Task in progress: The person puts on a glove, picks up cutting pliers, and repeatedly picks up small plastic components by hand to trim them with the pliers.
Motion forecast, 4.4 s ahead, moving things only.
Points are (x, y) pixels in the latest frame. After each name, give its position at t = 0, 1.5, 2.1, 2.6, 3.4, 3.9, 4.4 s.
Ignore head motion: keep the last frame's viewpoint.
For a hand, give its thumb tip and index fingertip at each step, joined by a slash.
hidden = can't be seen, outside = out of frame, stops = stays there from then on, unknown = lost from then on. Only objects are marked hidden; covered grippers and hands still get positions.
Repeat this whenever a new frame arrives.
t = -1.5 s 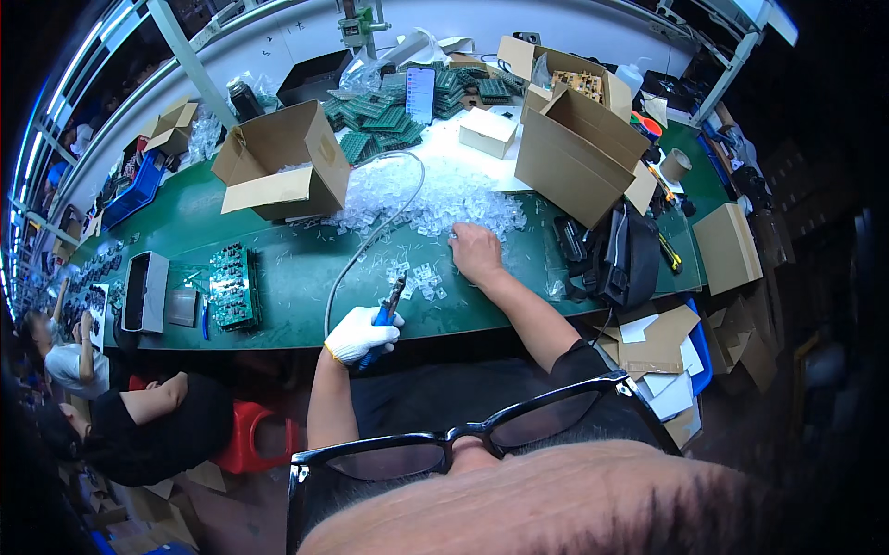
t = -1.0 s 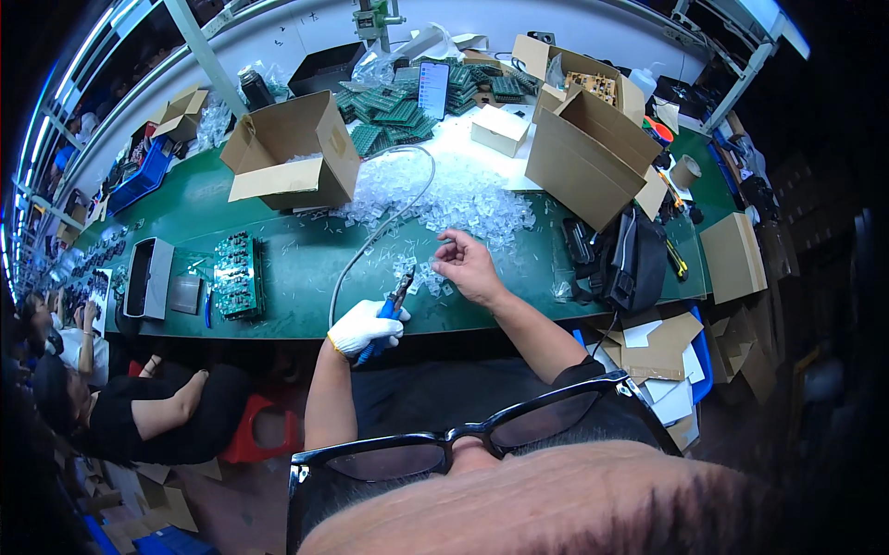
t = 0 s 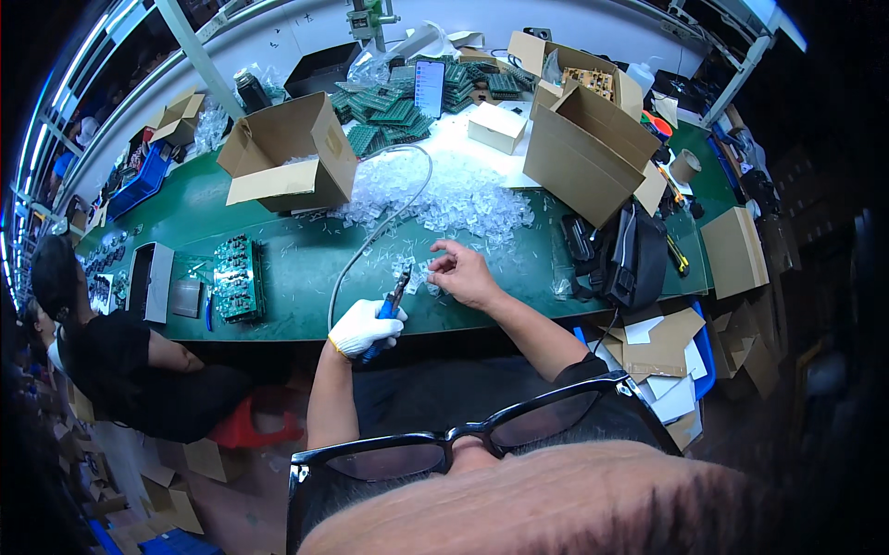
right hand: (429, 278)/(431, 252) (427, 258)/(427, 234) (420, 264)/(422, 230) (418, 270)/(420, 238) (426, 269)/(426, 249) (426, 230)/(429, 218) (418, 248)/(414, 243)

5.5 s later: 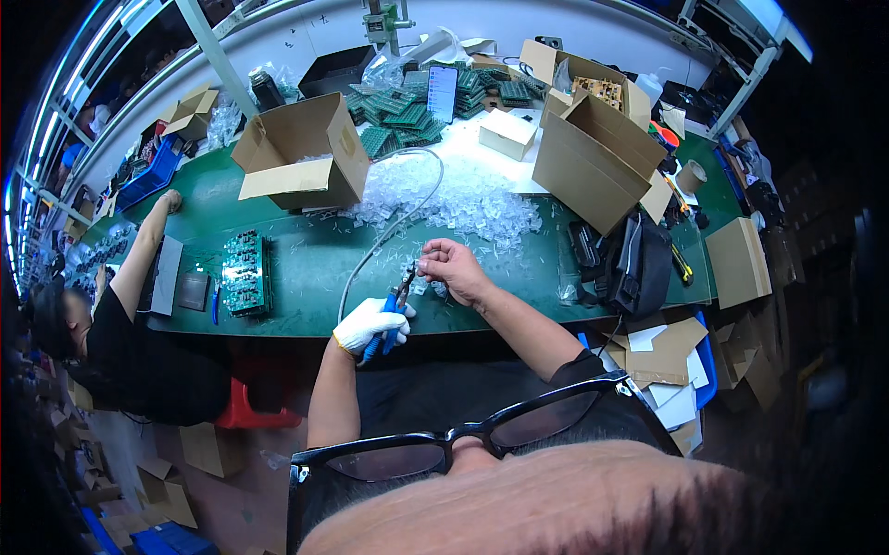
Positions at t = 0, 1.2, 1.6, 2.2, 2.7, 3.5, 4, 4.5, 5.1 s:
small clear plastic component: hidden hidden (453, 238) (425, 267) (425, 266) (422, 267) (424, 269) stops
right hand: (420, 261)/(421, 249) (458, 236)/(455, 225) (453, 242)/(448, 231) (429, 267)/(428, 256) (426, 264)/(426, 244) (427, 268)/(430, 230) (429, 269)/(427, 232) (428, 270)/(426, 235) (433, 272)/(432, 239)

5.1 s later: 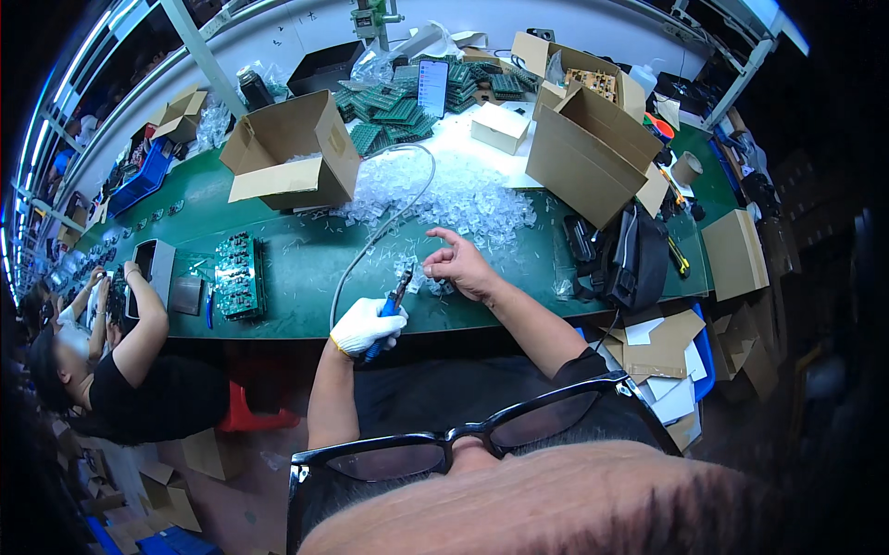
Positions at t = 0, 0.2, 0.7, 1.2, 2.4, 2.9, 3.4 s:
right hand: (427, 270)/(425, 235) (428, 270)/(427, 236) (437, 246)/(435, 233) (424, 221)/(416, 208) (420, 255)/(414, 247) (414, 262)/(412, 254) (413, 268)/(412, 261)

